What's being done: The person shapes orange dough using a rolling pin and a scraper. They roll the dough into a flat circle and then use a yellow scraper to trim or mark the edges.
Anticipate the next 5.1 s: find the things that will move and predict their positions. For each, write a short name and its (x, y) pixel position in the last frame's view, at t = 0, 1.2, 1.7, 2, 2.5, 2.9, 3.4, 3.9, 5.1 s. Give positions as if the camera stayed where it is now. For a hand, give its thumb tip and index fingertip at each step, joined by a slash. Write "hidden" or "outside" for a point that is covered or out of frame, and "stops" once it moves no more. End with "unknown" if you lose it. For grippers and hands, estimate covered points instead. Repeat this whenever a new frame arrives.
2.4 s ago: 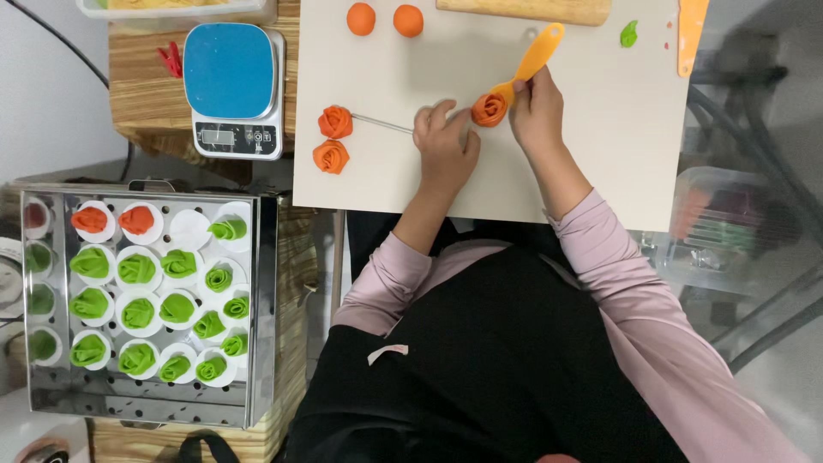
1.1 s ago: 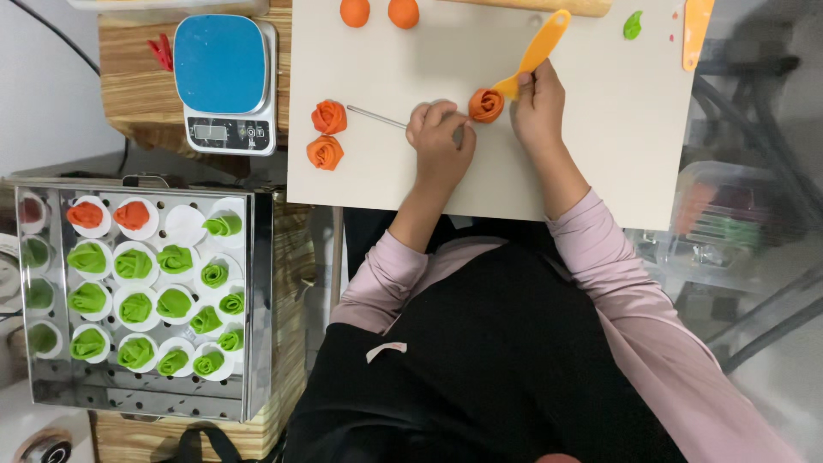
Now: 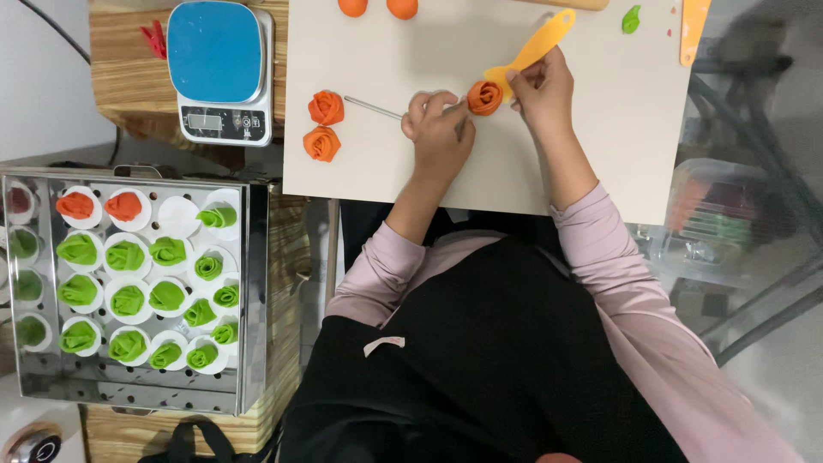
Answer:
small yellow scraper with handle: (531, 51) (519, 72) (459, 42) (367, 20) (328, 22) (313, 11) (299, 3) (586, 43) outside
orange dough rose: (484, 98) (479, 98) (428, 65) (340, 57) (322, 72) (318, 64) stops
left hand: (461, 121)/(470, 115) (452, 126)/(458, 109) (427, 154)/(407, 120) (426, 159)/(407, 122) (422, 155)/(400, 125) (420, 157)/(400, 122) (421, 156)/(398, 123) (451, 146)/(429, 102) (437, 120)/(432, 112)
right hand: (512, 73)/(523, 57) (513, 70)/(535, 62) (456, 38)/(470, 25) (356, 19)/(370, 1) (316, 24)/outside (310, 21)/outside outside (598, 36)/(627, 33) (421, 47)/(409, 24)

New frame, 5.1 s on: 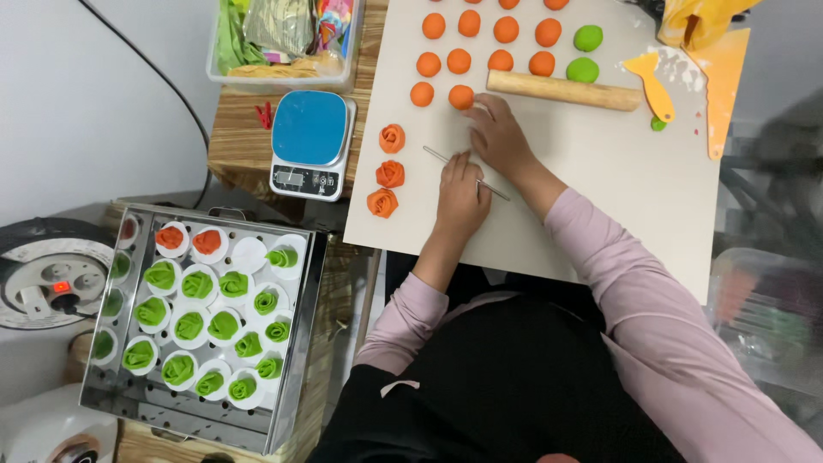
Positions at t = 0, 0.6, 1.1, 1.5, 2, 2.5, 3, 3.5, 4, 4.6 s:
thin metal rod: (467, 174) (467, 174) (467, 174) (467, 174) (467, 174) (451, 164) (455, 164) (454, 155) stops
piece of orange dough: (460, 96) (455, 96) (540, 61) (558, 131) (539, 151) (534, 157) (541, 158) (541, 157) (540, 157) (543, 164)
left hand: (483, 186)/(479, 179) (488, 180)/(477, 175) (485, 181)/(479, 176) (484, 178)/(477, 173) (486, 179)/(478, 171) (466, 178)/(477, 168) (473, 198)/(465, 169) (467, 183)/(464, 162) (469, 183)/(464, 163) (473, 180)/(468, 161)
right hand: (473, 128)/(466, 111) (445, 95)/(448, 83) (534, 66)/(539, 43) (547, 139)/(548, 120) (522, 152)/(532, 145) (523, 158)/(529, 154) (527, 175)/(530, 150) (533, 174)/(539, 146) (535, 173)/(543, 146) (529, 167)/(541, 160)

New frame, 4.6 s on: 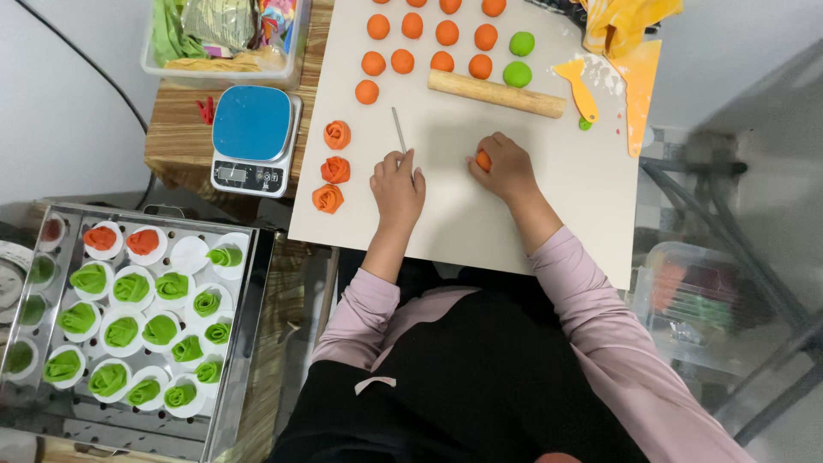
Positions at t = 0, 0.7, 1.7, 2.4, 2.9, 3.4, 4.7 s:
wooden rolling pin: (496, 94) (496, 94) (496, 94) (496, 94) (494, 96) (493, 107) (539, 145)
right hand: (470, 162)/(482, 156) (468, 162)/(478, 162) (467, 163)/(477, 161) (520, 123)/(529, 116) (513, 129)/(525, 97) (515, 131)/(525, 110) (544, 171)/(569, 156)

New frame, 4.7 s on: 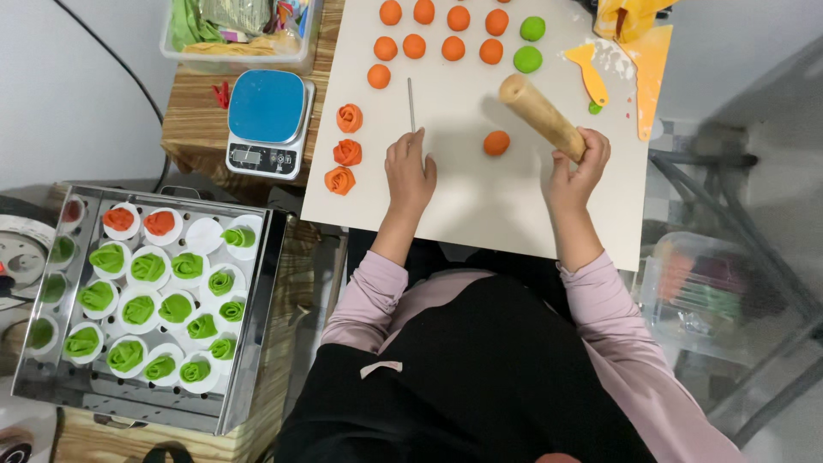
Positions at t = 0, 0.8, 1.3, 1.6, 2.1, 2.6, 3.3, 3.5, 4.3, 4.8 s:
wooden rolling pin: (550, 123) (510, 140) (501, 131) (499, 130) (499, 135) (500, 147) (499, 120) (499, 117) (504, 132) (506, 132)
left hand: (426, 158)/(421, 132) (476, 109)/(475, 107) (469, 97)/(474, 104) (472, 96)/(470, 90) (479, 107)/(468, 94) (480, 132)/(470, 109) (492, 85)/(461, 41) (492, 82)/(463, 40) (496, 113)/(478, 66) (497, 117)/(477, 73)
right hand: (555, 147)/(581, 131) (540, 155)/(539, 132) (533, 113)/(531, 92) (531, 106)/(529, 93) (530, 112)/(527, 100) (528, 138)/(539, 108) (529, 95)/(543, 56) (527, 95)/(544, 55) (523, 121)/(538, 92) (528, 119)/(534, 93)

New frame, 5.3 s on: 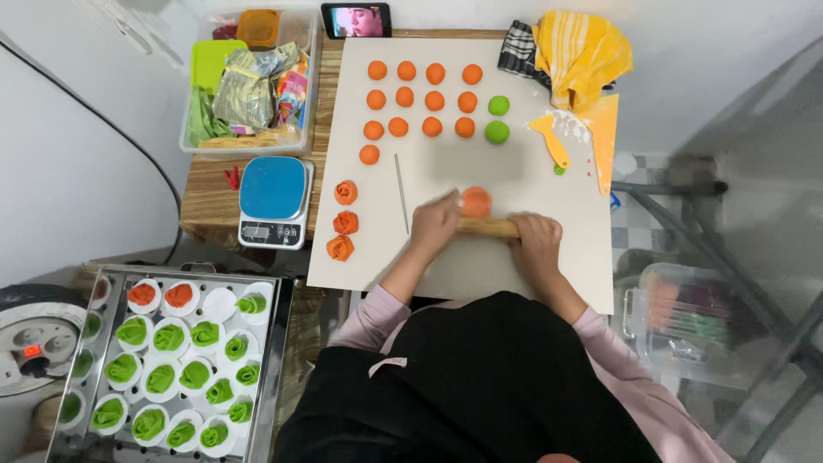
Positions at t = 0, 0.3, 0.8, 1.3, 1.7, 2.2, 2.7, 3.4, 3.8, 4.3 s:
wooden rolling pin: (491, 228) (553, 221) (557, 216) (507, 218) (480, 218) (471, 206) (472, 202) (470, 222) (470, 203) (471, 194)
left hand: (458, 207)/(457, 191) (471, 200)/(462, 180) (481, 207)/(478, 205) (426, 191)/(414, 171) (453, 206)/(435, 179) (453, 191)/(431, 157) (454, 189)/(432, 155) (460, 225)/(436, 196) (452, 191)/(434, 155) (456, 175)/(428, 140)
right hand: (501, 235)/(509, 220) (550, 238)/(569, 227) (552, 238)/(570, 222) (516, 232)/(532, 219) (487, 229)/(492, 208) (489, 183)/(491, 165) (489, 184)/(488, 163) (485, 221)/(497, 194) (484, 183)/(489, 166) (486, 176)/(493, 144)

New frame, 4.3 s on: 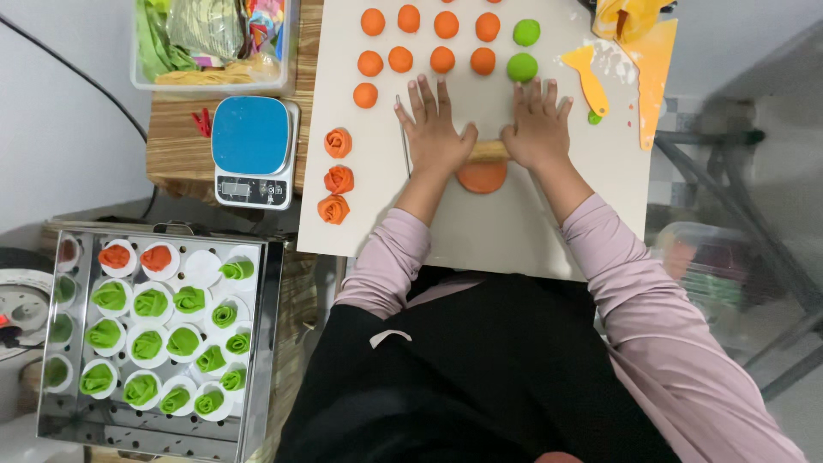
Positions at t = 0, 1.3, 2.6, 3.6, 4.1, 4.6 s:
wooden rolling pin: (489, 150) (492, 175) (494, 166) (488, 169) (485, 144) (487, 149)
left hand: (473, 126)/(439, 80) (466, 158)/(445, 121) (479, 149)/(450, 117) (476, 149)/(446, 109) (464, 109)/(431, 75) (464, 117)/(427, 86)
right hand: (509, 128)/(519, 86) (516, 154)/(523, 116) (508, 136)/(526, 99) (509, 144)/(522, 101) (503, 104)/(528, 57) (503, 112)/(529, 71)

